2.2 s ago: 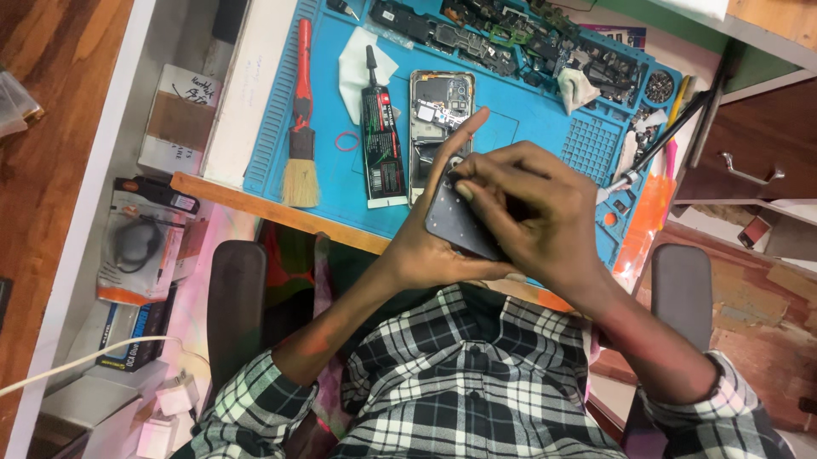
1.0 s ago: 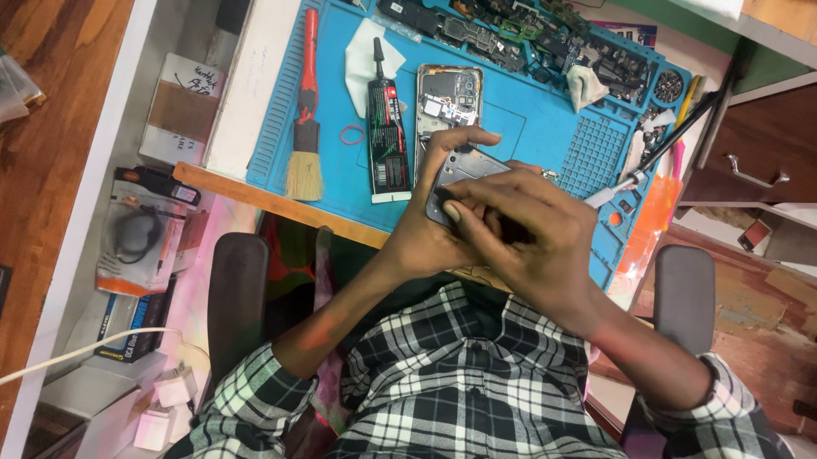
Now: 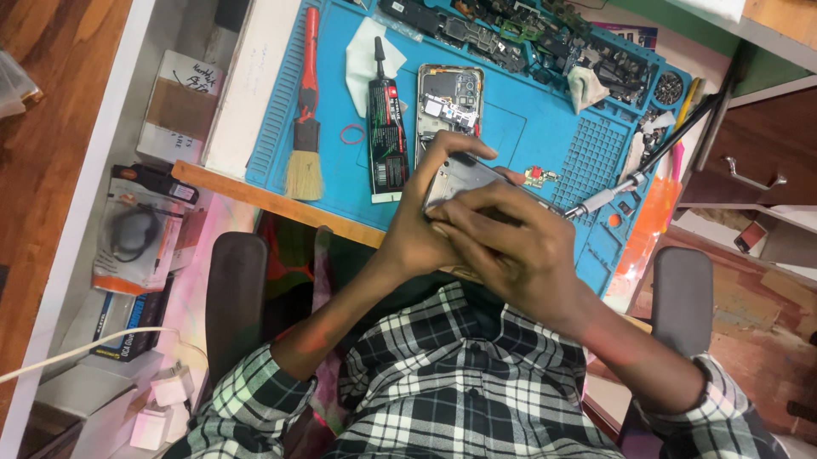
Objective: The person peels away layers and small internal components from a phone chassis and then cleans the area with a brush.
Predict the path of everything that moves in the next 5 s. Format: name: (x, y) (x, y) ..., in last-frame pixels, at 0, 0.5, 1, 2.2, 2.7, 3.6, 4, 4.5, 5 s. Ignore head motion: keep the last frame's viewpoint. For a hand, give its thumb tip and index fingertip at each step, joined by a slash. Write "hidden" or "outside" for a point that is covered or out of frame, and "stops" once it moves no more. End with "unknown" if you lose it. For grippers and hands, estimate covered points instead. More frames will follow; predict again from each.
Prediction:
black phone chassis frame: (470, 198) (466, 202) (471, 201) (472, 205) (468, 208) (464, 215) (466, 216) (460, 225) (447, 200)
small dark scraper blade: hidden hidden hidden hidden (504, 139) (453, 147) (454, 144) stops
left hand: (506, 249)/(485, 159) (502, 248)/(486, 168) (500, 247)/(490, 159) (503, 266)/(489, 150) (453, 178)/(450, 105) (423, 158)/(461, 128) (427, 158)/(466, 133) (432, 148)/(486, 130) (406, 132)/(457, 135)
right hand: (448, 229)/(443, 203) (455, 209)/(458, 181) (453, 217)/(453, 191) (466, 215)/(459, 195) (517, 158)/(522, 125) (463, 163)/(469, 135) (460, 163)/(468, 135) (457, 179)/(456, 156) (430, 297)/(420, 275)

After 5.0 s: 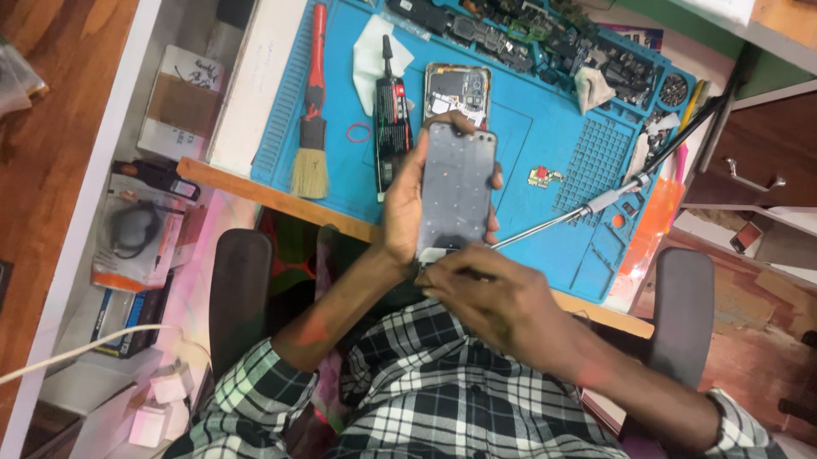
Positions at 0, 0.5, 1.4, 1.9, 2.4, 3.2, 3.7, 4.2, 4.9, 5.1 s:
black phone chassis frame: (456, 198) (470, 215) (449, 193) (473, 221) (472, 222) (464, 206) (470, 219) (468, 224) (475, 236) (474, 216)
small dark scraper blade: (468, 137) (469, 135) (468, 142) (468, 145) (463, 144) (466, 142) (467, 141) (476, 150) (487, 160) (482, 162)
left hand: (416, 129)/(467, 133) (433, 140)/(507, 136) (410, 133)/(461, 135) (437, 147)/(493, 130) (435, 150)/(494, 136) (427, 130)/(482, 124) (431, 146)/(487, 132) (436, 141)/(487, 138) (444, 140)/(496, 119) (432, 135)/(501, 114)
right hand: (438, 295)/(428, 272) (477, 151)/(481, 122) (438, 288)/(424, 271) (479, 163)/(483, 137) (470, 158)/(475, 134) (473, 240)/(463, 218) (476, 160)/(481, 132) (465, 175)/(465, 153) (506, 170)/(499, 155) (533, 155)/(528, 144)

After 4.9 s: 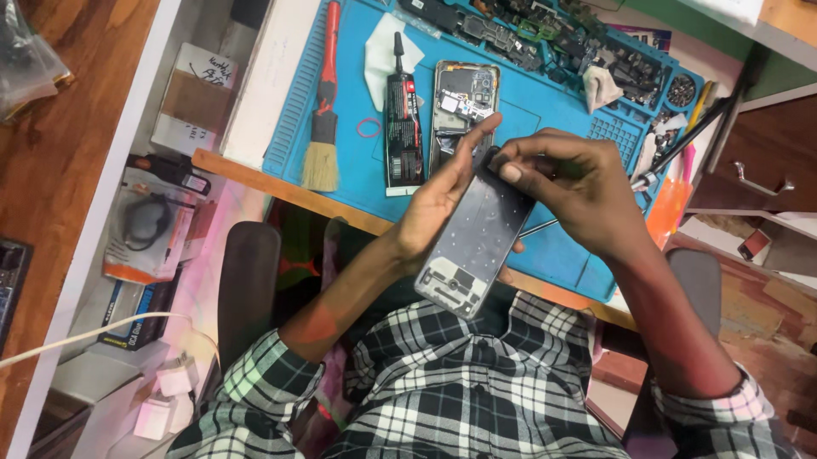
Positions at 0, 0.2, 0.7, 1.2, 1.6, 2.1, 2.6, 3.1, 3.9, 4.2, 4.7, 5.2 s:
black phone chassis frame: (479, 235) (478, 214) (502, 183) (504, 199) (511, 202) (515, 204) (496, 205) (498, 207) (513, 209) (512, 210) (490, 208) (510, 211)
small dark scraper blade: (492, 159) (487, 161) (474, 167) (460, 174) (460, 174) (459, 177) hidden hidden hidden hidden hidden hidden
left hand: (450, 140)/(501, 120) (438, 133)/(506, 114) (536, 248)/(482, 116) (530, 243)/(471, 131) (530, 249)/(495, 141) (525, 252)/(498, 172) (516, 261)/(511, 172) (519, 251)/(507, 158) (523, 257)/(500, 173) (524, 254)/(495, 170) (513, 255)/(492, 170) (525, 252)/(496, 175)
right hand: (510, 170)/(503, 155) (537, 155)/(532, 144) (570, 131)/(573, 112) (481, 188)/(483, 163) (474, 190)/(478, 162) (474, 193)/(476, 167) (478, 222)/(467, 203) (487, 178)/(490, 154) (488, 193)/(486, 168) (486, 180)/(489, 153) (471, 216)/(465, 196) (487, 187)/(491, 160)

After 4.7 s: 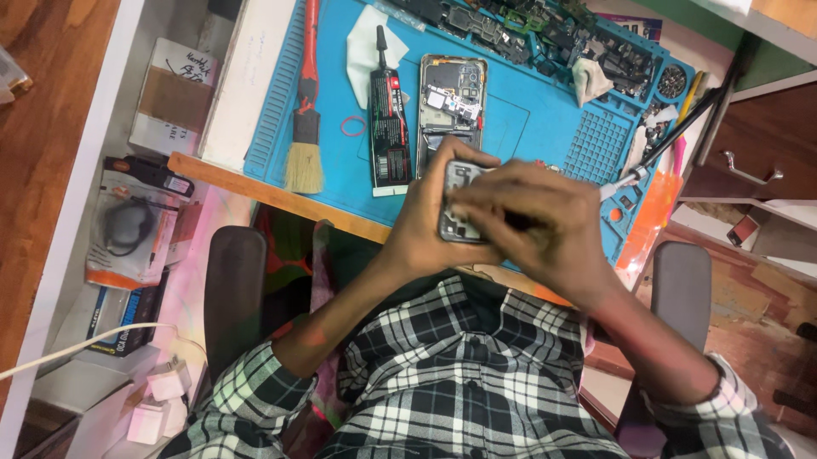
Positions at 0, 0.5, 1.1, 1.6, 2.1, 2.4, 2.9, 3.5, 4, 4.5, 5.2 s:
black phone chassis frame: (483, 204) (503, 207) (486, 206) (505, 195) (476, 220) (480, 228) (480, 230) (480, 229) (471, 218) (470, 208) (473, 214)
left hand: (507, 252)/(485, 165) (519, 249)/(489, 171) (506, 252)/(483, 166) (505, 252)/(484, 164) (454, 185)/(473, 111) (442, 151)/(504, 122) (448, 155)/(509, 128) (451, 155)/(506, 132) (444, 141)/(495, 127) (429, 134)/(487, 121) (432, 145)/(493, 139)
right hand: (463, 213)/(457, 192) (479, 183)/(483, 156) (462, 209)/(457, 188) (461, 231)/(453, 211) (536, 164)/(534, 145) (504, 163)/(514, 137) (496, 156)/(505, 135) (493, 157)/(504, 138) (463, 218)/(461, 198) (481, 210)/(476, 190) (472, 143)/(475, 118)

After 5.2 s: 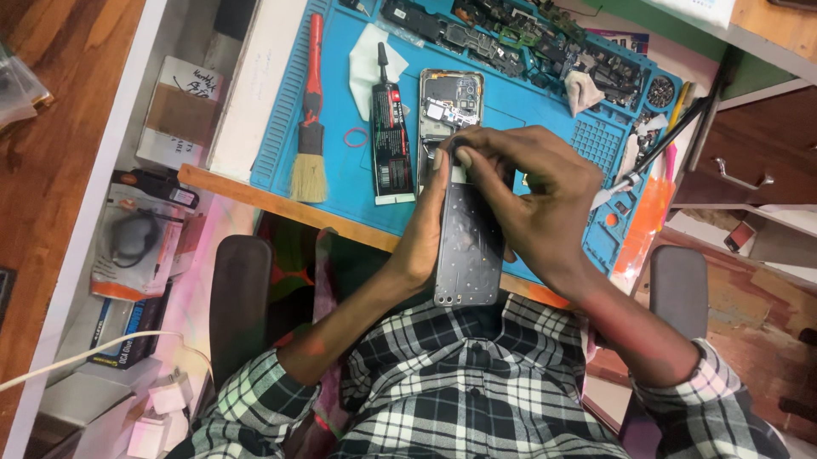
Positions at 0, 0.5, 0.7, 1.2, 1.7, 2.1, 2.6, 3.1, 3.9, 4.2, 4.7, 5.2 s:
black phone chassis frame: (470, 223) (454, 210) (455, 208) (462, 222) (464, 224) (463, 225) (457, 220) (451, 207) (459, 211) (451, 212) (504, 218) (634, 297)
left hand: (429, 158)/(488, 150) (409, 144)/(454, 134) (408, 141)/(457, 135) (416, 151)/(481, 138) (423, 150)/(497, 165) (423, 153)/(486, 145) (415, 145)/(459, 144) (411, 141)/(455, 135) (423, 144)/(464, 143) (414, 140)/(460, 135) (445, 123)/(520, 109) (579, 160)/(658, 180)
right hand: (467, 155)/(469, 131) (438, 273)/(433, 256) (446, 296)/(435, 277) (464, 162)/(464, 133) (464, 154)/(465, 129) (467, 155)/(466, 129) (447, 215)/(437, 199) (444, 295)/(424, 277) (470, 283)/(436, 277) (509, 231)/(479, 229) (580, 209)/(575, 213) (597, 262)/(587, 238)

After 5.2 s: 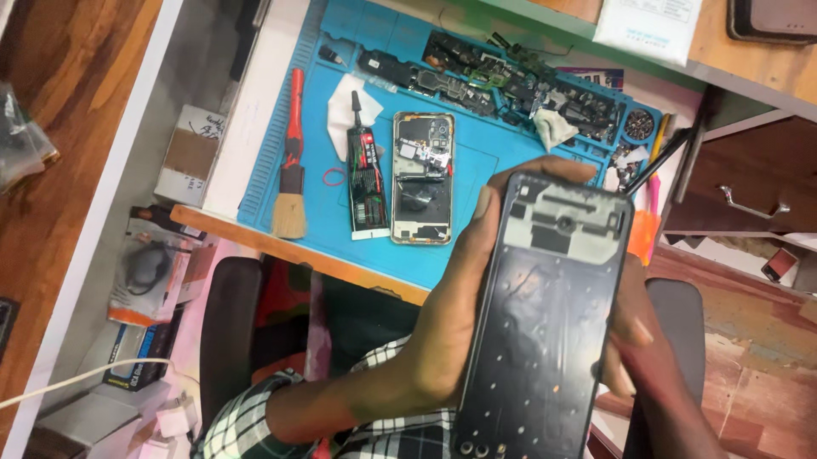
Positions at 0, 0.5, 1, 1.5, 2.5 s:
black phone chassis frame: (543, 321) (520, 309) (542, 363) (443, 315) (434, 281)
red-handled brush: (292, 158) (292, 158) (292, 158) (263, 166) (569, 233)
left hand: (477, 193)/(570, 206) (496, 221)/(578, 202) (501, 266)/(627, 281) (354, 236)/(482, 222) (382, 212)/(447, 174)
right hand: (590, 284)/(582, 260) (594, 216)/(610, 195) (390, 186)/(370, 161) (279, 183)/(278, 111) (488, 201)/(479, 174)

